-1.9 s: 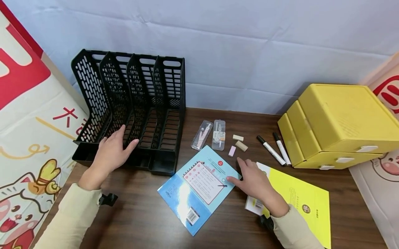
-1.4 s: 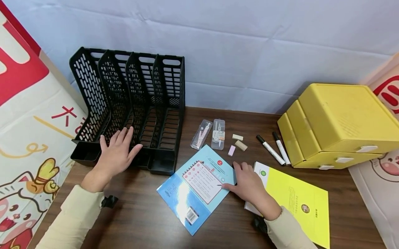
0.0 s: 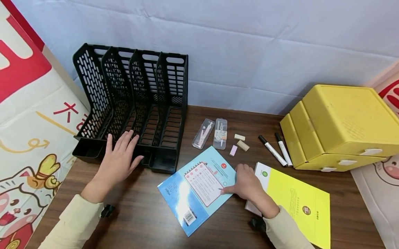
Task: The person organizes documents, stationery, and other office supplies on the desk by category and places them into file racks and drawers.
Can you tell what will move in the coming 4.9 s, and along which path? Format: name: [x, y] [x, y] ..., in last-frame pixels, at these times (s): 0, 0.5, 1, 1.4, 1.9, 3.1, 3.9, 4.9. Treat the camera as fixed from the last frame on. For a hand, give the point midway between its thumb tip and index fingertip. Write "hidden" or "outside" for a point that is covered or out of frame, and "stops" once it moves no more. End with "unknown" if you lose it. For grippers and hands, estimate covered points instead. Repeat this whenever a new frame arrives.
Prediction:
blue book: [199, 190] [202, 187] [205, 184] [209, 180] [216, 172] [225, 160] [217, 123] [180, 84]
right hand: [233, 182] [237, 174] [234, 165] [235, 162] [239, 156] [241, 143] [238, 100] [201, 59]

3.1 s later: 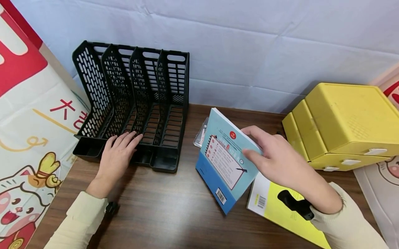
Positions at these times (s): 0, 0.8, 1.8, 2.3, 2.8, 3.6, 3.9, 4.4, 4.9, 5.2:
blue book: [227, 160] [220, 124] [182, 83] [181, 85] [175, 94] [177, 101] [175, 104] [174, 105] [176, 106] [180, 106]
right hand: [244, 143] [241, 101] [203, 58] [201, 65] [191, 78] [190, 82] [188, 85] stops

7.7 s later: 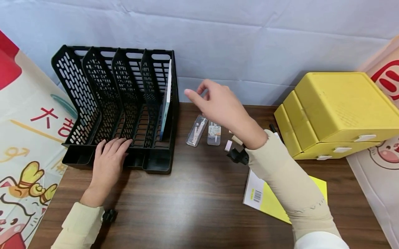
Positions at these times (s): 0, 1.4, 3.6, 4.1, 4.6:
right hand: [196, 95] [277, 147] [316, 192] unknown

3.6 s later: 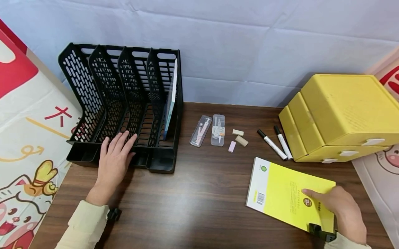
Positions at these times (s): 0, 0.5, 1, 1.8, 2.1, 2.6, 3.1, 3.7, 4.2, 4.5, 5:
yellow book: [289, 194] [289, 194] [287, 194] [287, 193] [287, 193] [287, 193] [289, 192] [293, 189] [296, 184] [298, 181] [290, 172]

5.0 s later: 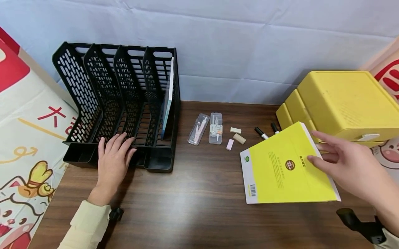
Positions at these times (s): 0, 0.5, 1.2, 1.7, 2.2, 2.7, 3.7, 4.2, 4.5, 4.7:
yellow book: [287, 168] [280, 160] [277, 159] [276, 159] [275, 156] [277, 147] hidden hidden hidden hidden
right hand: [314, 147] [298, 136] [298, 153] [293, 146] [298, 143] [301, 132] unknown

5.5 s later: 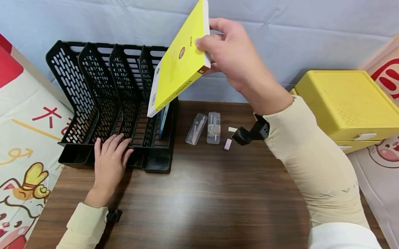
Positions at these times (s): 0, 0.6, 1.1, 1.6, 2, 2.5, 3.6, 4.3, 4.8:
yellow book: hidden [170, 79] [165, 87] [165, 94] [166, 95] [165, 98] [163, 101] stops

